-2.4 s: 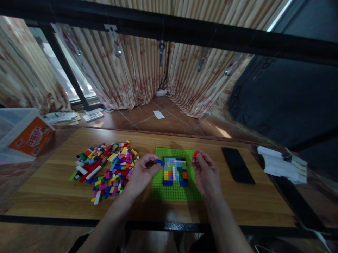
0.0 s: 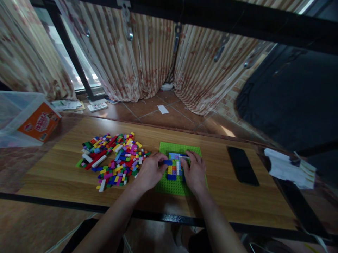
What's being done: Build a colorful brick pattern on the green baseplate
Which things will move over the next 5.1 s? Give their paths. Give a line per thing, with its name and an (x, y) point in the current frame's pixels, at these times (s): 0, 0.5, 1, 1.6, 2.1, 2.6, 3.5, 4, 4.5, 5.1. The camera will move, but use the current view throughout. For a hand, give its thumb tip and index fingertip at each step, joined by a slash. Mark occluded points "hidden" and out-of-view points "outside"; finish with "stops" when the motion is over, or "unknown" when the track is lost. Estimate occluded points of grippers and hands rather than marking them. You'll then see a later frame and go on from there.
left hand: (165, 165)/(169, 163) (168, 166)/(172, 164) (169, 165)/(172, 159) (168, 164)/(171, 153) (167, 162)/(167, 148) (134, 144)/(137, 141) (148, 155)/(150, 159) (128, 147)/(134, 143) (126, 152)/(134, 152) (131, 158)/(135, 155)
right hand: (183, 158)/(185, 152) (183, 159)/(182, 152) (189, 156)/(185, 152) (176, 160)/(184, 151) (176, 160)/(182, 152) (189, 155)/(190, 150) (190, 155)/(189, 154) (190, 155)/(189, 154) stops

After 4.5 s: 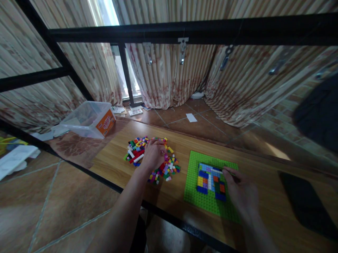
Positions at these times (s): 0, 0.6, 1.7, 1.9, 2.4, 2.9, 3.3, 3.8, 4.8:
magenta brick: hidden hidden (190, 169) (188, 172) (182, 158) (200, 167) (204, 169) (204, 170) hidden
left hand: (160, 154)/(166, 155) (164, 160)/(167, 158) (196, 173)/(192, 166) (194, 175)/(190, 166) (182, 160)/(185, 160) (199, 168)/(204, 170) (201, 170)/(207, 172) (201, 170)/(208, 172) (199, 174)/(202, 163)
right hand: (224, 171)/(222, 170) (224, 172)/(221, 171) (193, 169)/(190, 168) (192, 168)/(189, 171) (178, 174)/(176, 174) (229, 166)/(225, 168) (227, 168)/(221, 170) (220, 169)/(217, 168) (210, 168)/(209, 165)

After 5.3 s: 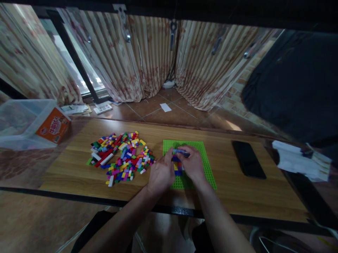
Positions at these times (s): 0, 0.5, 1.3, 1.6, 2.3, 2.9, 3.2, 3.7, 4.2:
small lavender brick: hidden hidden hidden hidden hidden (139, 161) (171, 153) (191, 157) (188, 157)
left hand: (171, 163)/(173, 149) (173, 161)/(172, 146) (139, 136)/(134, 130) (127, 135)/(123, 130) (100, 136)/(99, 133) (101, 137)/(100, 134) (116, 138)/(115, 134) (156, 148)/(156, 145) (154, 147)/(154, 144)
right hand: (178, 151)/(178, 148) (193, 148)/(191, 147) (181, 149)/(177, 149) (157, 163)/(152, 164) (152, 160)/(149, 159) (139, 163)/(138, 160) (169, 156)/(169, 153) (192, 158)/(189, 155) (189, 160)/(185, 157)

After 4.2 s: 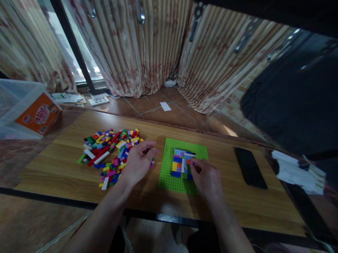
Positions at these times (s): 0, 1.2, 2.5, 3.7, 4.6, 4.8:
small green brick: hidden hidden hidden (171, 156) (168, 163) hidden
left hand: (157, 148)/(157, 145) (173, 166)/(176, 155) (145, 155)/(151, 154) (167, 156)/(173, 155) (149, 153)/(154, 150) (169, 156)/(169, 160)
right hand: (193, 165)/(188, 161) (192, 156)/(194, 154) (198, 152)/(193, 152) (171, 160)/(169, 157) (172, 160)/(171, 155) (173, 159)/(172, 156)

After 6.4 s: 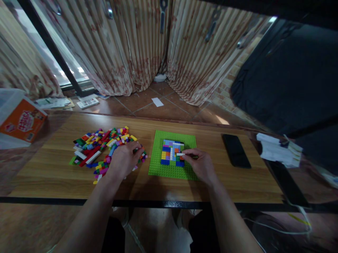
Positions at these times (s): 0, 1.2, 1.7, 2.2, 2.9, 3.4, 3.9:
narrow white brick: (180, 155) (180, 153) (179, 153) (179, 154) (174, 154) (169, 155) (169, 155)
left hand: (142, 149)/(141, 153) (175, 167)/(177, 153) (174, 166)/(177, 154) (174, 166)/(177, 154) (121, 131)/(124, 128) (120, 134)/(121, 131) (129, 136)/(129, 132)
right hand: (183, 155)/(182, 154) (184, 150)/(183, 153) (182, 150)/(182, 154) (182, 150)/(182, 154) (159, 160)/(155, 162) (144, 164)/(140, 163) (162, 154)/(160, 154)

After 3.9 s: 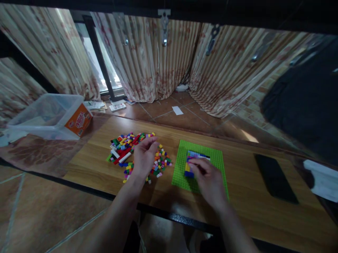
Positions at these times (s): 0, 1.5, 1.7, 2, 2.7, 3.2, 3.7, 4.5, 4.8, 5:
small pink brick: (189, 159) (205, 167) (205, 167) (206, 174) (205, 175) (208, 174) (211, 173) hidden hidden hidden
small red brick: hidden hidden hidden hidden hidden hidden (169, 164) (213, 172) stops
left hand: (160, 143)/(159, 139) (195, 179)/(197, 163) (194, 179)/(198, 164) (193, 178)/(197, 164) (193, 179)/(199, 166) (190, 171)/(198, 164) (161, 147)/(164, 143) (182, 156)/(187, 155) (182, 157)/(186, 156) (187, 161)/(189, 157)
right hand: (190, 165)/(187, 165) (204, 167)/(204, 168) (204, 167)/(205, 168) (207, 167)/(209, 166) (205, 166)/(210, 164) (203, 162)/(202, 162) (171, 166)/(169, 167) (214, 168)/(212, 168) (212, 166)/(211, 166) (213, 165)/(212, 165)

